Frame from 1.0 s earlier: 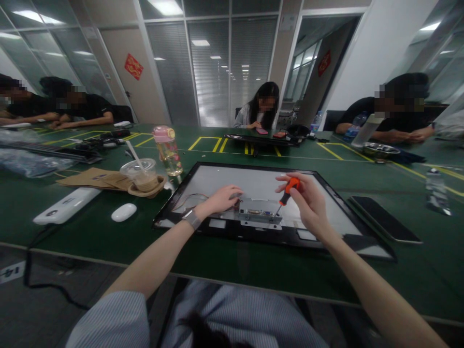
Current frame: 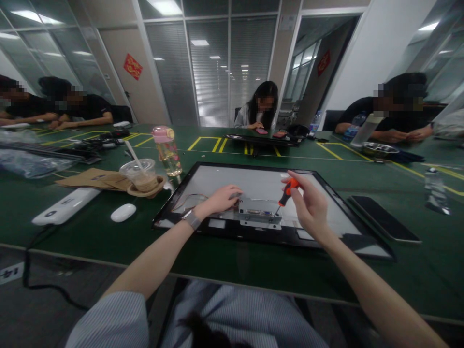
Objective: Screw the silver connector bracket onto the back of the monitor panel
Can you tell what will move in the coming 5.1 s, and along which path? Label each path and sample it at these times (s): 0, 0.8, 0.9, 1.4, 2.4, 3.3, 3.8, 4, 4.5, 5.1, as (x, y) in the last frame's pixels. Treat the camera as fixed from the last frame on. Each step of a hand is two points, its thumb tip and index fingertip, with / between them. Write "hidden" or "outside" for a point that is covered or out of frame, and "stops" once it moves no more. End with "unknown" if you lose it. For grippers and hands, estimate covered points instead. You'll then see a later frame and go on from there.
orange and black screwdriver: (287, 193) (285, 195) (285, 195) (287, 195) (288, 196) (288, 192) (289, 191) (292, 190) (278, 195) (276, 196)
right hand: (292, 190)/(287, 173) (282, 192)/(283, 178) (281, 191)/(283, 176) (287, 189)/(287, 179) (283, 190)/(285, 178) (292, 189)/(289, 172) (290, 190)/(292, 169) (291, 189)/(301, 173) (280, 194)/(287, 183) (276, 195)/(282, 185)

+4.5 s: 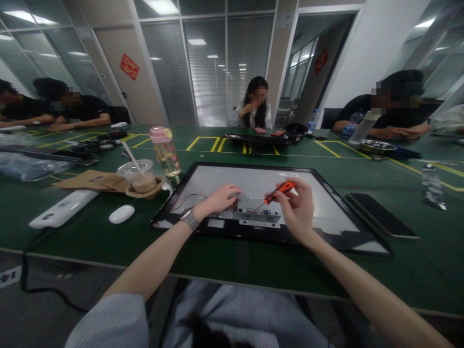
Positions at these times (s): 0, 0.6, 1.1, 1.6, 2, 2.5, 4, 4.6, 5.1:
orange and black screwdriver: (276, 193) (274, 195) (262, 192) (260, 190) (255, 188) (258, 189) stops
right hand: (278, 193)/(284, 181) (274, 194)/(280, 183) (266, 194)/(261, 179) (261, 185)/(259, 178) (258, 186)/(249, 175) (262, 186)/(252, 172) (260, 186)/(256, 182) (262, 185)/(256, 176) (261, 184)/(260, 174)

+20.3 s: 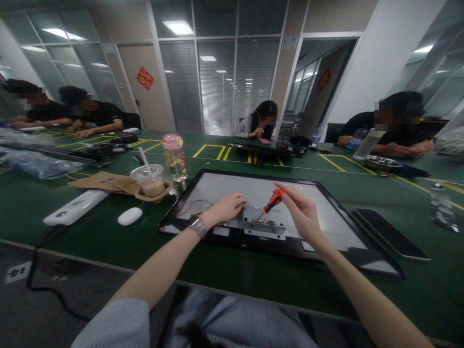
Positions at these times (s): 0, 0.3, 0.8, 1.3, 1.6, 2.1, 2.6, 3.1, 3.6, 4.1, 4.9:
right hand: (279, 195)/(273, 184) (278, 196)/(274, 186) (279, 195)/(273, 185) (279, 197)/(271, 194) (276, 199)/(273, 193) (282, 194)/(274, 189) (282, 194)/(275, 185) (282, 195)/(275, 186) (283, 193)/(274, 186) (281, 195)/(273, 189) (278, 197)/(273, 190)

